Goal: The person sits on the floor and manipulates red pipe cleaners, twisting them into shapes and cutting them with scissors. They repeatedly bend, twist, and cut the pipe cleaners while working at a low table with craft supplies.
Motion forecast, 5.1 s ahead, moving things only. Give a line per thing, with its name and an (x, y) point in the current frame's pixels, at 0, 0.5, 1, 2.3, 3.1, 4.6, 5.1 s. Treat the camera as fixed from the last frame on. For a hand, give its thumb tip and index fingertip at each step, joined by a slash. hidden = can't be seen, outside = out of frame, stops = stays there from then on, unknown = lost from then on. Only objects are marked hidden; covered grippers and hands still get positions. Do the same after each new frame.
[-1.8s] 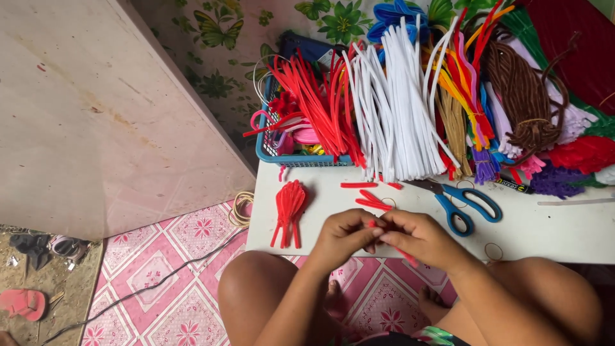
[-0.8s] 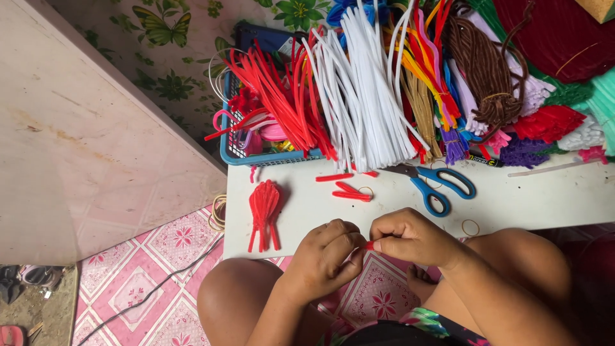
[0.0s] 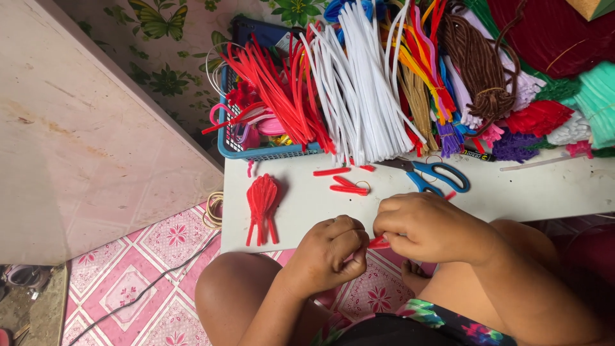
long red pipe cleaner with twisted-on pieces: (373, 243) (349, 228) (337, 219) (339, 213) (348, 204) (356, 201) (356, 201)
short red pipe cleaner piece: (345, 182) (345, 182) (345, 182) (345, 182) (345, 195) (373, 216) (363, 222)
left hand: (359, 247)/(362, 247) (339, 231)/(340, 234) (325, 220)/(326, 222) (334, 214)/(332, 213) (343, 205)/(342, 205) (355, 200)/(353, 202) (354, 201)/(352, 204)
right hand: (393, 234)/(393, 238) (366, 229)/(360, 222) (353, 223)/(343, 213) (352, 213)/(346, 219) (350, 203)/(347, 209) (362, 195)/(353, 193) (363, 201)/(357, 195)

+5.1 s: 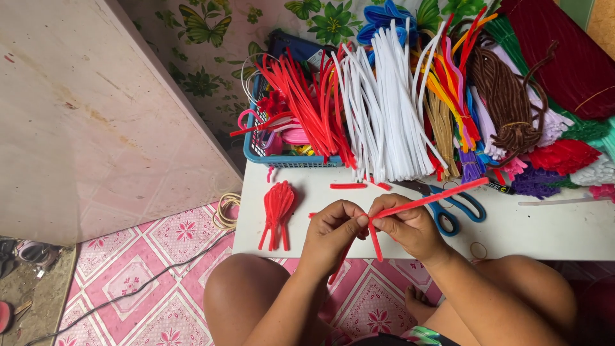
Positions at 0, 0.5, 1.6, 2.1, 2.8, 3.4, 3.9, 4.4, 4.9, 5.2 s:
long red pipe cleaner with twisted-on pieces: (370, 219) (365, 219) (371, 227) (369, 235) (367, 227) (364, 222) (349, 212) (356, 222) (325, 218) (326, 213)
short red pipe cleaner piece: (375, 240) (368, 234) (379, 248) (367, 261) (376, 229) (371, 237) (356, 223) (369, 227) (346, 229) (344, 234)
short red pipe cleaner piece: (312, 215) (312, 215) (312, 215) (312, 215) (312, 215) (312, 215) (312, 215) (312, 215) (334, 214) (347, 213)
left hand: (368, 219)/(366, 222) (366, 226)/(363, 226) (367, 234)/(368, 234) (363, 236)/(364, 235) (362, 230)/(361, 232) (358, 225)/(356, 226) (348, 213)/(343, 215) (336, 220)/(348, 213) (328, 223)/(324, 224) (327, 219)/(325, 221)
right hand: (376, 220)/(371, 213) (374, 220)/(368, 215) (378, 225)/(375, 227) (375, 235)/(371, 234) (376, 230)/(372, 227) (381, 235)/(376, 217) (359, 232)/(355, 247) (380, 229)/(377, 248) (334, 216)/(333, 222) (338, 221)/(337, 219)

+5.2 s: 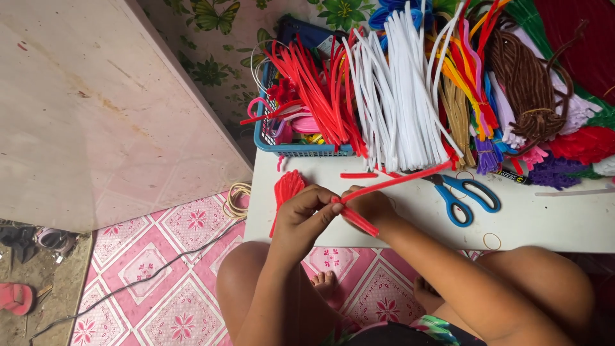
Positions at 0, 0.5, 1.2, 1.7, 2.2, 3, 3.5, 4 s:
long red pipe cleaner with twisted-on pieces: (339, 201) (378, 221) (384, 226) (378, 217) (375, 212) (376, 218) (399, 234) (378, 219)
short red pipe cleaner piece: (359, 221) (394, 247) (398, 250) (397, 239) (392, 242) (395, 239) (411, 262) (398, 244)
short red pipe cleaner piece: (364, 201) (386, 200) (386, 207) (390, 206) (379, 231) (394, 202) (393, 205) (392, 237)
left hand: (340, 207)/(339, 209) (380, 225)/(378, 229) (385, 228)/(385, 231) (379, 220)/(378, 223) (370, 209)/(369, 214) (372, 215)/(372, 219) (393, 231)/(390, 236) (373, 217)/(375, 220)
right hand: (349, 210)/(348, 208) (386, 205)/(380, 198) (390, 209)/(383, 203) (391, 224)/(385, 213) (376, 227)/(376, 225) (397, 208)/(388, 206) (398, 200)/(392, 189) (393, 218)/(378, 212)

